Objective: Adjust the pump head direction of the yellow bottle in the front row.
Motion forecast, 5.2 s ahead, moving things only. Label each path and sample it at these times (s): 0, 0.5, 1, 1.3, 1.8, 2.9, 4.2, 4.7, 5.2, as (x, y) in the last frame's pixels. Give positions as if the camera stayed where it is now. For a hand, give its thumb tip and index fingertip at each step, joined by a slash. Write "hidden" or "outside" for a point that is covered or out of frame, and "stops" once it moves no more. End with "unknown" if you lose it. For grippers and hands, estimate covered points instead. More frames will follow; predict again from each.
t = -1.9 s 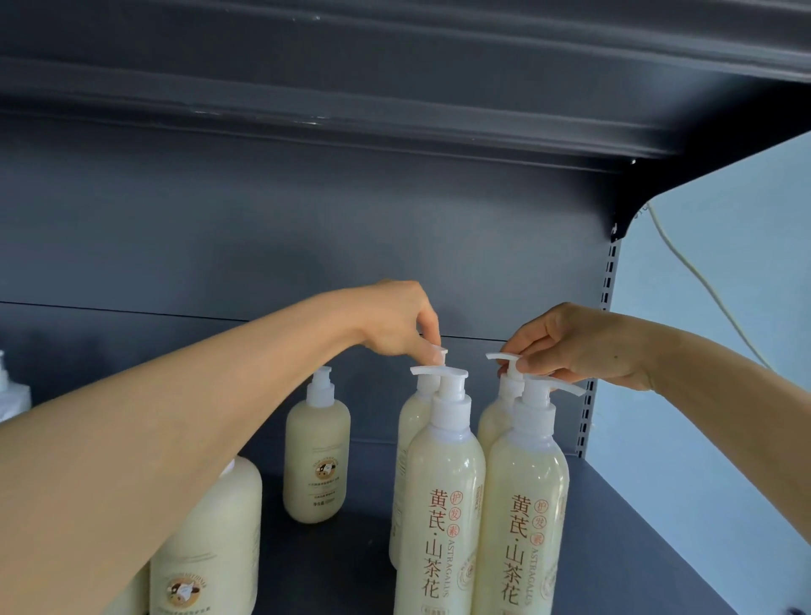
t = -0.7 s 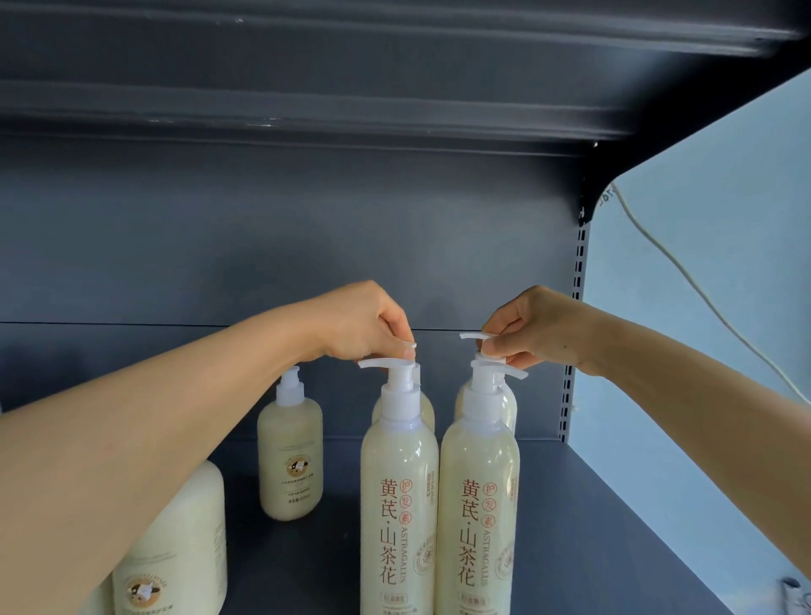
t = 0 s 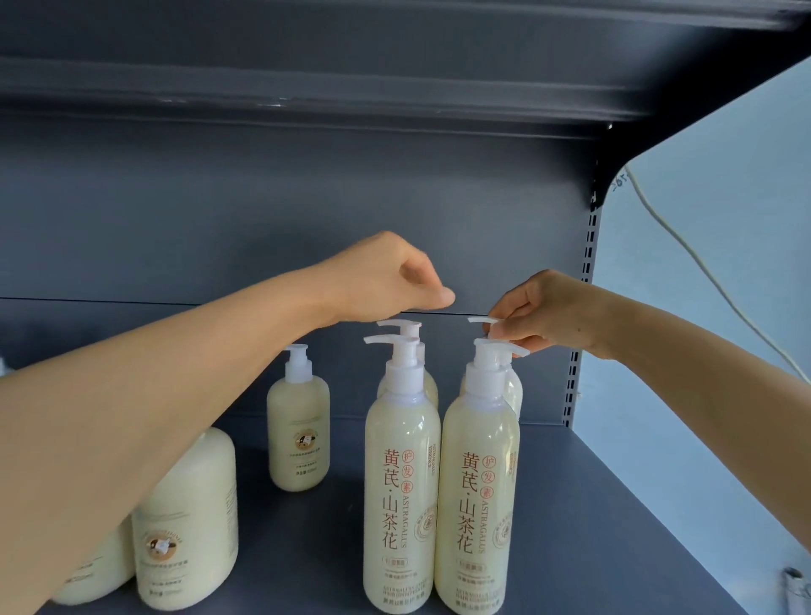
tall cream pump bottle with red lettering: (476, 492) (479, 494) (478, 453) (475, 452) (454, 387) stops
tall cream pump bottle with red lettering: (509, 391) (550, 452) (597, 478) (558, 488) (500, 497) (472, 488) stops
left hand: (454, 294)/(448, 302) (508, 381)/(493, 374) (502, 359)/(485, 356) (496, 358)/(479, 356) (457, 295)/(459, 303) (435, 344)/(407, 262) (429, 566)/(398, 476) (340, 382)/(355, 315) (386, 347)/(408, 327)
right hand: (491, 335)/(484, 334) (551, 343)/(546, 341) (598, 356)/(585, 351) (560, 359)/(548, 357) (498, 361)/(492, 358) (468, 356)/(468, 346) (447, 551)/(477, 484) (515, 319)/(506, 304) (473, 328)/(467, 335)

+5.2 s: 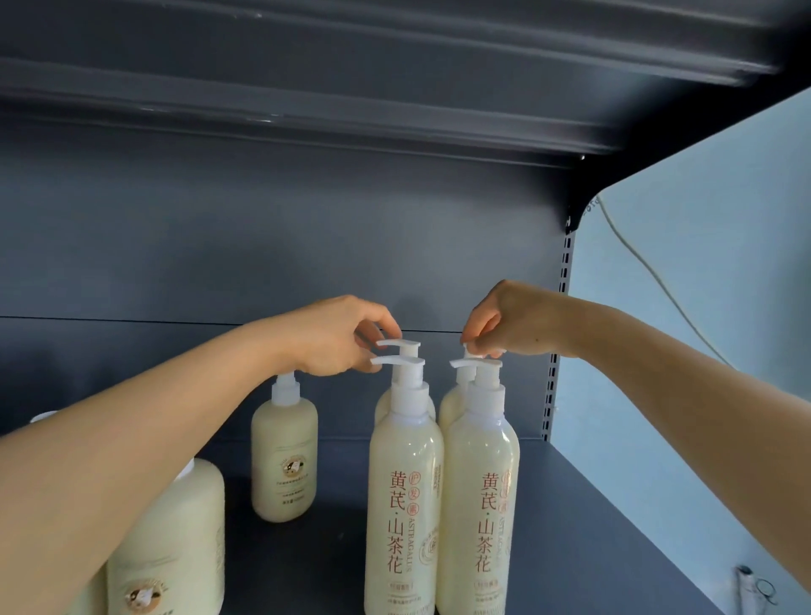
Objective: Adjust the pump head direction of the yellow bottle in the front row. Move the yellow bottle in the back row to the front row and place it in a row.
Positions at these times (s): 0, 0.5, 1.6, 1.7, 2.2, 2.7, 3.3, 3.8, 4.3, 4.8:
tall cream pump bottle with red lettering: (452, 406) (454, 405) (504, 403) (505, 401) (460, 405) (452, 407) (455, 397) stops
tall cream pump bottle with red lettering: (478, 507) (478, 507) (478, 507) (478, 507) (478, 507) (478, 507) (478, 507) (478, 507) (475, 503) (465, 525)
tall cream pump bottle with red lettering: (384, 406) (387, 405) (425, 407) (424, 405) (425, 405) (425, 405) (418, 409) stops
left hand: (383, 368)/(404, 348) (408, 345)/(417, 347) (412, 346)/(417, 347) (411, 343)/(417, 347) (408, 344)/(416, 347) (408, 344)/(417, 346) (358, 372)/(370, 336) (415, 607)/(397, 479) (415, 595)/(397, 463) (396, 579)/(371, 442)
right hand: (469, 348)/(462, 355) (470, 344)/(473, 359) (473, 358)/(474, 364) (474, 357)/(478, 364) (461, 351)/(474, 362) (452, 347)/(463, 360) (507, 340)/(478, 333) (483, 568)/(490, 461) (466, 565)/(479, 489) (473, 502)/(506, 425)

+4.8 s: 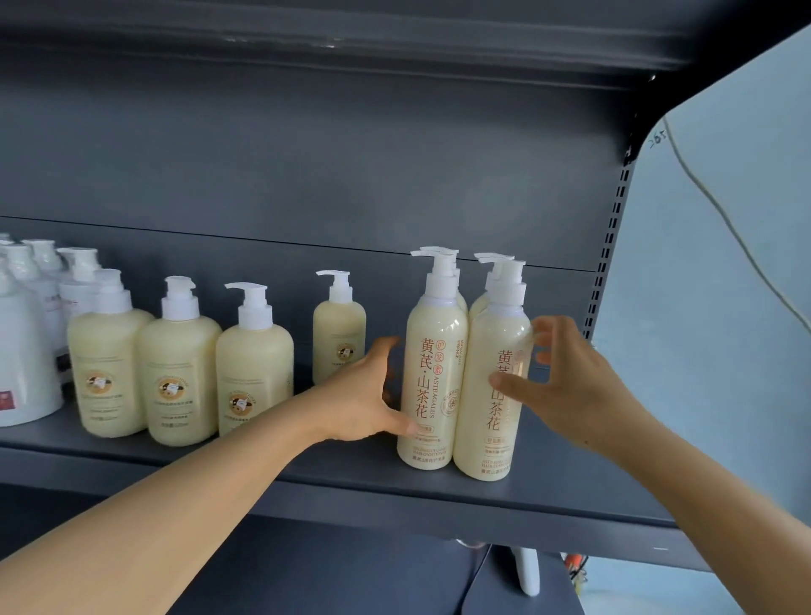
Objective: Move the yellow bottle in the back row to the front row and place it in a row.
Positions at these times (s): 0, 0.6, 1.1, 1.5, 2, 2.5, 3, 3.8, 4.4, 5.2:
yellow pump bottle with cow logo: (112, 369) (112, 369) (105, 368) (142, 368) (178, 371) (150, 372) (159, 363) (223, 341) (224, 332) (182, 323)
yellow pump bottle with cow logo: (180, 377) (180, 377) (180, 377) (131, 372) (202, 378) (222, 380) stops
yellow pump bottle with cow logo: (255, 374) (255, 374) (251, 386) (258, 384) (293, 388) stops
yellow pump bottle with cow logo: (338, 339) (338, 339) (338, 339) (338, 339) (338, 339) (338, 339) (338, 339) (319, 332) (307, 328) (251, 319)
left hand: (419, 428)/(407, 333) (231, 394)/(232, 357) (103, 389)/(73, 321) (142, 412)/(126, 358) (181, 416)/(160, 364) (173, 341)/(180, 291) (196, 291)/(195, 293) (266, 290)/(259, 293) (262, 293)/(273, 279) (262, 272)/(242, 291)
right hand: (485, 374)/(525, 324) (290, 352)/(336, 296) (230, 414)/(293, 361) (234, 416)/(293, 367) (267, 423)/(324, 374) (291, 267)/(326, 240) (339, 272)/(335, 272) (328, 288)/(324, 289) (330, 294)/(321, 293) (297, 280)/(292, 291)

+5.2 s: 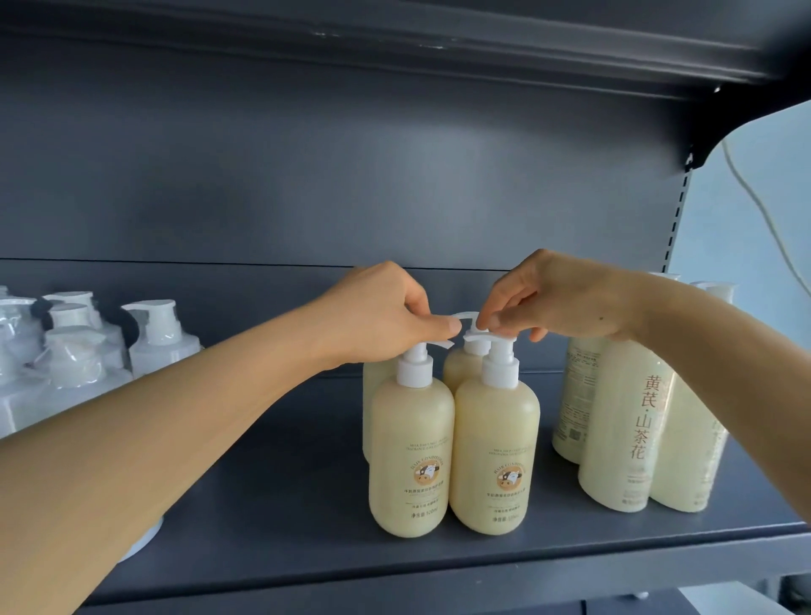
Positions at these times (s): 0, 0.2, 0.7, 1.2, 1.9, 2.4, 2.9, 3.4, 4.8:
yellow pump bottle with cow logo: (411, 454) (410, 454) (410, 456) (408, 455) (363, 452) (326, 436) (324, 437) (323, 436) (396, 458)
left hand: (463, 319)/(426, 343) (465, 327)/(431, 346) (450, 349)/(440, 361) (425, 354)/(439, 339) (376, 351)/(393, 341) (341, 341)/(355, 334) (342, 338)/(350, 333) (360, 336)/(359, 327) (408, 341)/(412, 352)
right hand: (483, 323)/(475, 335) (486, 330)/(476, 345) (486, 356)/(476, 352) (487, 357)/(477, 351) (455, 302)/(441, 297) (440, 305)/(390, 313) (418, 335)/(378, 326) (460, 306)/(456, 299) (494, 369)/(474, 357)

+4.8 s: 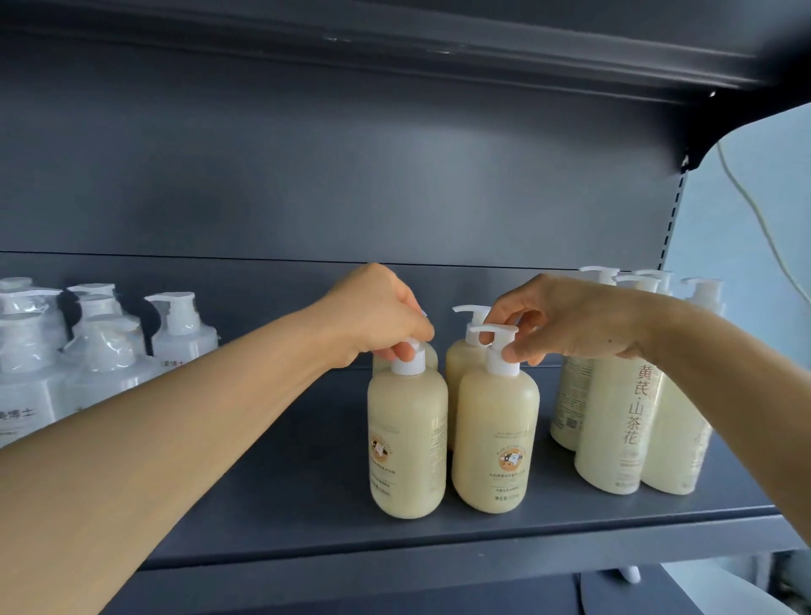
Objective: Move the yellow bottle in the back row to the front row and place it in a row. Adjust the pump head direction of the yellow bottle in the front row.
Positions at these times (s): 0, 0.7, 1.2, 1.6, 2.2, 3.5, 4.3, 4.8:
yellow pump bottle with cow logo: (407, 439) (419, 442) (422, 445) (422, 442) (418, 437) (409, 419) stops
white pump bottle with red label: (114, 378) (114, 378) (114, 378) (114, 378) (114, 378) (114, 378) (114, 378) (19, 476)
white pump bottle with red label: (28, 396) (28, 396) (28, 396) (28, 396) (28, 396) (28, 396) (28, 396) (7, 459)
left hand: (417, 332)/(420, 342) (426, 347)/(429, 333) (452, 356)/(425, 329) (455, 447)/(401, 385) (441, 503)/(395, 424) (295, 526)/(292, 423) (11, 512)/outside (52, 454)/(18, 424)
right hand: (497, 358)/(478, 347) (491, 365)/(478, 348) (485, 364)/(475, 345) (485, 413)/(493, 365) (491, 408)/(493, 370) (404, 369)/(429, 320) (82, 437)/(170, 370) (108, 418)/(159, 373)

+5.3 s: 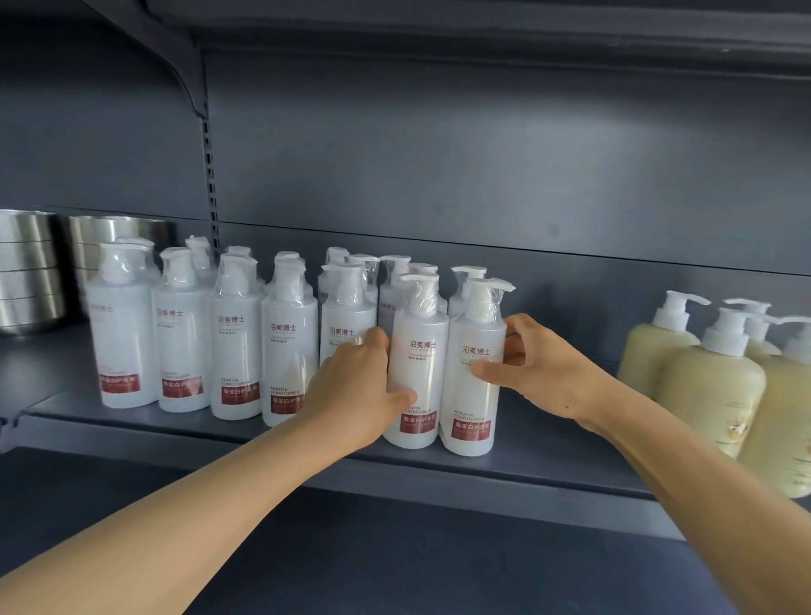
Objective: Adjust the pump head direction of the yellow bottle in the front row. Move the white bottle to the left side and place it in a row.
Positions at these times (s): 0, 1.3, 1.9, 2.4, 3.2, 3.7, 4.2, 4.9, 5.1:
white pump bottle with red label: (474, 380) (463, 402) stops
white pump bottle with red label: (346, 330) (340, 363) (350, 367) (348, 366) stops
left hand: (415, 384)/(392, 355) (291, 261)/(322, 257) (302, 268)/(317, 265) (304, 273)/(320, 270) (184, 265)/(205, 249) (211, 274)/(215, 256) (203, 273)/(207, 261) (203, 259)/(203, 262) (202, 260)/(205, 261)
right hand: (468, 364)/(483, 333) (349, 271)/(363, 276) (359, 276)/(382, 269) (350, 276)/(347, 249) (215, 253)/(236, 255) (240, 265)/(230, 263) stops

